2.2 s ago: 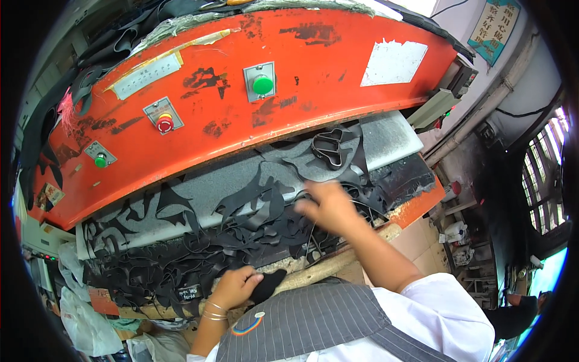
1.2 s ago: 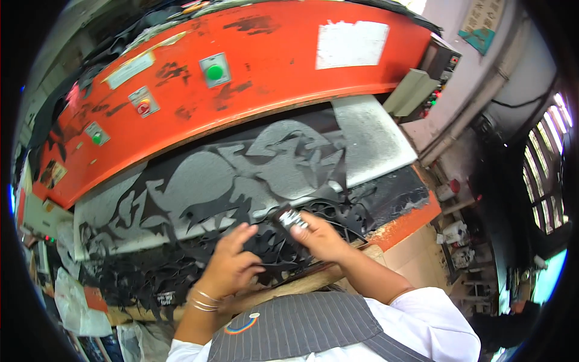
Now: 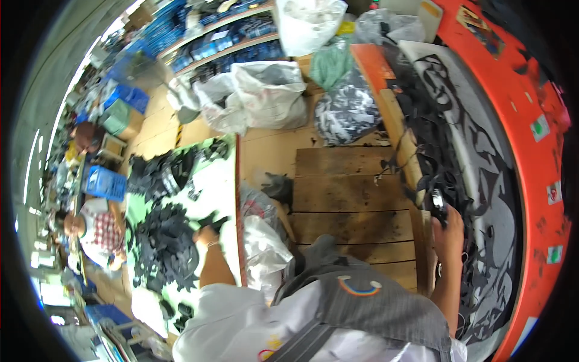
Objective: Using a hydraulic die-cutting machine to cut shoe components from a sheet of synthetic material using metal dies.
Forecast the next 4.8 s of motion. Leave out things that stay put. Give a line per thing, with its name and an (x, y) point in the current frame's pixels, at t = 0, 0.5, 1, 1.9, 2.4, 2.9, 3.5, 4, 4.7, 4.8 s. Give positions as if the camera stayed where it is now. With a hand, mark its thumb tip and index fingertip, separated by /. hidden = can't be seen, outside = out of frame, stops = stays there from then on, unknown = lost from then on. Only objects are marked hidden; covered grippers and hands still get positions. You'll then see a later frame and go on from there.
triangular metal cutting die: (438, 201) (447, 235) stops
small oval metal cutting die: hidden hidden (468, 251) (497, 223) (490, 230) (503, 242) (496, 242) (494, 246) (498, 236) (500, 236)
black synthetic leather sheet: (479, 181) (479, 181) (493, 180) (484, 185) (484, 194) (487, 196) (491, 199) (486, 209) (496, 212) (498, 213)
left hand: (211, 229)/(205, 229) (387, 124)/(386, 119) (483, 203)/(489, 207) (490, 190)/(488, 185) (492, 215)/(492, 207) (498, 195)/(497, 190) (500, 193)/(496, 192) (478, 221)/(488, 212) (495, 216)/(500, 215) (499, 218)/(503, 216)
right hand: (437, 220)/(449, 207) (456, 199)/(459, 191) (462, 253)/(462, 254) (489, 231)/(491, 229) (478, 238)/(484, 237) (493, 249)/(497, 250) (486, 247)/(489, 250) (481, 248)/(486, 250) (489, 239)/(485, 238) (492, 238)/(488, 237)

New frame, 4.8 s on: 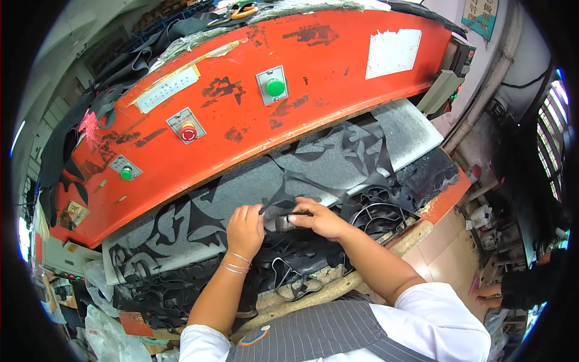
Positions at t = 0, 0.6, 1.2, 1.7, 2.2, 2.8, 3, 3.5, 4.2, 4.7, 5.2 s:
small oval metal cutting die: (286, 222) (357, 172) (239, 198) (227, 204) (216, 208) (224, 212) (226, 214) (231, 216) (186, 229) (192, 228) (191, 231)
black synthetic leather sheet: (262, 192) (252, 192) (243, 202) (243, 214) (238, 212) stops
sliding press table with white cutting board: (276, 205) (276, 205) (276, 205) (276, 205) (276, 205) (259, 236) (259, 233) (254, 232) (255, 237) stops
left hand: (264, 217)/(261, 209) (235, 193)/(237, 197) (231, 214)/(221, 204) (223, 223)/(212, 212) (152, 210)/(155, 211) (253, 311)/(251, 312) (272, 324)/(270, 324) (262, 314)/(257, 315) (195, 239)/(180, 222) (195, 238)/(179, 221) (141, 225)/(142, 234)
right hand: (292, 223)/(292, 220) (375, 161)/(343, 161) (246, 201)/(245, 185) (245, 209)/(234, 193) (279, 127)/(295, 104) (314, 170)/(331, 143) (280, 217)/(282, 196) (240, 222)/(233, 201) (205, 231)/(196, 217) (211, 233)/(204, 212) (279, 118)/(320, 97)

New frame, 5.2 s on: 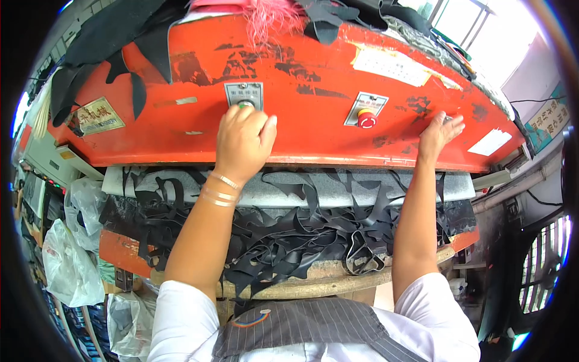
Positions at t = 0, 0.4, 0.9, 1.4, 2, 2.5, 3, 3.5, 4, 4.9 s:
small oval metal cutting die: (281, 159) (281, 161) (280, 164) (273, 161) (266, 213) stops
black synthetic leather sheet: (285, 188) (285, 188) (285, 188) (263, 146) (295, 139) (301, 134) (337, 137) (358, 142) (349, 141) (345, 148)
sliding press table with white cutting board: (289, 201) (291, 199) (283, 195) (299, 193) stops
left hand: (269, 121)/(257, 132) (260, 279)/(252, 280) (262, 294)/(255, 284) (224, 154)/(220, 150) (204, 156)/(194, 155) (149, 188)/(143, 186) (312, 180)/(309, 155) (335, 200)/(335, 185) (339, 229)/(325, 218) (197, 180)/(180, 193)
right hand: (438, 114)/(460, 119) (296, 299)/(292, 276) (288, 299)/(283, 283) (275, 169)/(284, 149) (257, 222)/(266, 207) (351, 180)/(358, 161) (420, 174)/(426, 169) (440, 212)/(440, 212) (402, 149)/(404, 135) (427, 209)/(431, 191)

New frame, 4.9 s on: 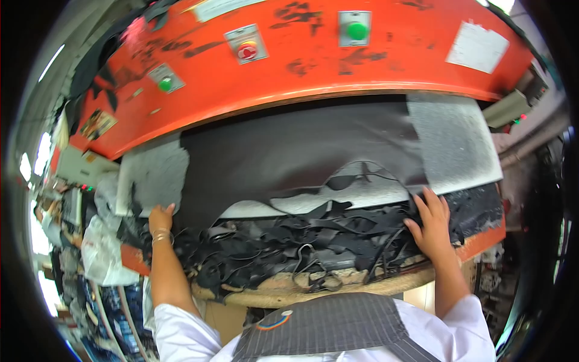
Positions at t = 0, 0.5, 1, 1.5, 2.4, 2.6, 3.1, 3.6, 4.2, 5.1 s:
large curved metal cutting die: (398, 249) (398, 249) (398, 249) (398, 249) (398, 249) (398, 249) (398, 253) (404, 251) outside (200, 173)
black synthetic leather sheet: (294, 154) (286, 160) (264, 159) (273, 149) (279, 153) (276, 156) (273, 160) (253, 160) stops
left hand: (175, 200)/(166, 210) (197, 151)/(190, 161) (193, 140)/(187, 135) (196, 184)/(188, 167) (219, 179)/(211, 162) (249, 184)/(244, 161) (184, 194)/(178, 179) (182, 205)/(180, 188) (180, 208)/(178, 191) (176, 215)/(172, 190)
right hand: (410, 223)/(418, 198) (386, 257)/(404, 238) (382, 250)/(405, 243) (373, 174)/(393, 171) (381, 216)/(386, 209) (368, 289)/(371, 274) (387, 288)/(396, 264) (387, 245)/(410, 238) outside (207, 190)/(194, 179)

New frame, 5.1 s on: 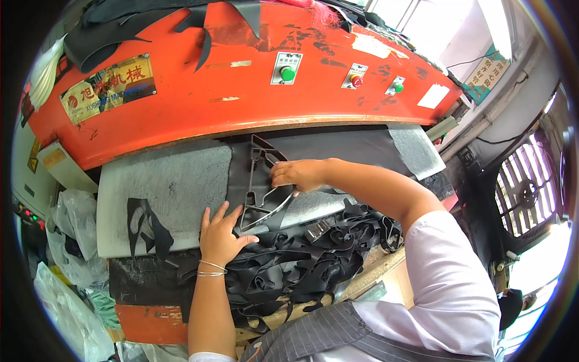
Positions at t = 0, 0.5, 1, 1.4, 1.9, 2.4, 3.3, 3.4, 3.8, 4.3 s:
large curved metal cutting die: (265, 183) (249, 178) (262, 179) (259, 180) (259, 182) (249, 189) stops
sliding press table with white cutting board: (280, 204) (280, 204) (280, 204) (280, 204) (280, 204) (280, 204) (280, 204) (280, 204) (281, 205) (296, 209)
left hand: (257, 240)/(237, 208) (245, 222)/(234, 205) (238, 229)/(231, 210) (238, 235)/(228, 217) (237, 232)/(228, 223) (237, 233)/(226, 221) (402, 206)/(388, 214) (386, 233)/(372, 239) (315, 315)/(307, 319) (288, 279)/(267, 262)
right hand: (295, 196)/(273, 187) (288, 176)/(271, 163) (267, 221)/(277, 180) (250, 228)/(267, 206) (246, 227)/(263, 206) (295, 252)/(301, 213) (463, 140)/(464, 137) (455, 154)/(460, 147) (375, 292)/(374, 279) (353, 254)/(351, 246)

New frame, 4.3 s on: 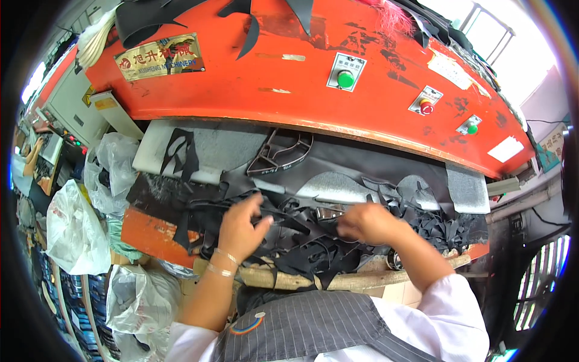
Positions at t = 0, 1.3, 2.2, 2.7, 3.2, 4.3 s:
large curved metal cutting die: (282, 152) (340, 149) (342, 150) (343, 146) (346, 152) (346, 152)
black synthetic leather sheet: (344, 163) (357, 137) (358, 158) stops
sliding press table with white cutting board: (321, 188) (321, 188) (321, 188) (321, 188) (321, 188) (358, 191)
left hand: (270, 222)/(260, 198) (308, 155)/(305, 139) (310, 151)/(309, 142) (313, 152)/(311, 141) (374, 103)/(364, 107) (368, 251)/(360, 253)
right hand: (342, 232)/(345, 225) (340, 131)/(340, 130) (353, 169)/(365, 158) (356, 167)/(367, 153) (491, 132)/(494, 133) (405, 242)/(400, 236)

